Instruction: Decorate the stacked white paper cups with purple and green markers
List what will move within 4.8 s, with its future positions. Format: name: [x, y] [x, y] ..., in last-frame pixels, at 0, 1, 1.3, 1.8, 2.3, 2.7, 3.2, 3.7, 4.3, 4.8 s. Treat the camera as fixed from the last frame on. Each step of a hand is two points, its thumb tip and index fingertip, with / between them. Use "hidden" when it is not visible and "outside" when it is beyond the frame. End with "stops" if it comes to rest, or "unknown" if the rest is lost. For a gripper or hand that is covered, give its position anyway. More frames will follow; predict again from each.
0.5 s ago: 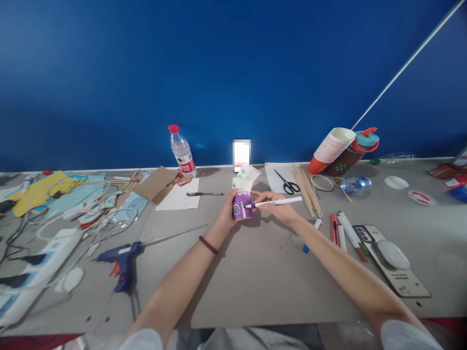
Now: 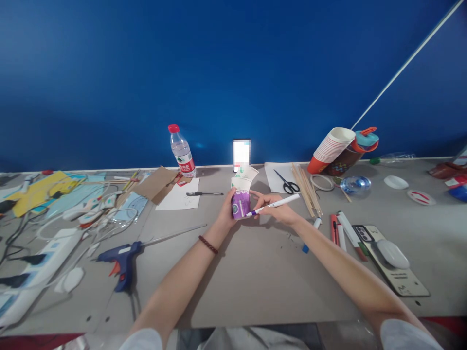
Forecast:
purple and white paper cup craft: [243, 193] [244, 193] [244, 193] [243, 193] [243, 193] [242, 193] [246, 193] [253, 199] [251, 200] [246, 198]
white marker with purple tip: [274, 205] [275, 201] [274, 203] [274, 204] [274, 204] [275, 203] [289, 193] [296, 188] [296, 191] [287, 199]
right hand: [256, 211]/[257, 213] [256, 204]/[257, 203] [256, 208]/[257, 208] [256, 209]/[257, 210] [256, 209]/[257, 209] [260, 208]/[259, 209] [274, 192]/[268, 190] [271, 187]/[270, 185] [268, 191]/[268, 193] [261, 202]/[260, 203]

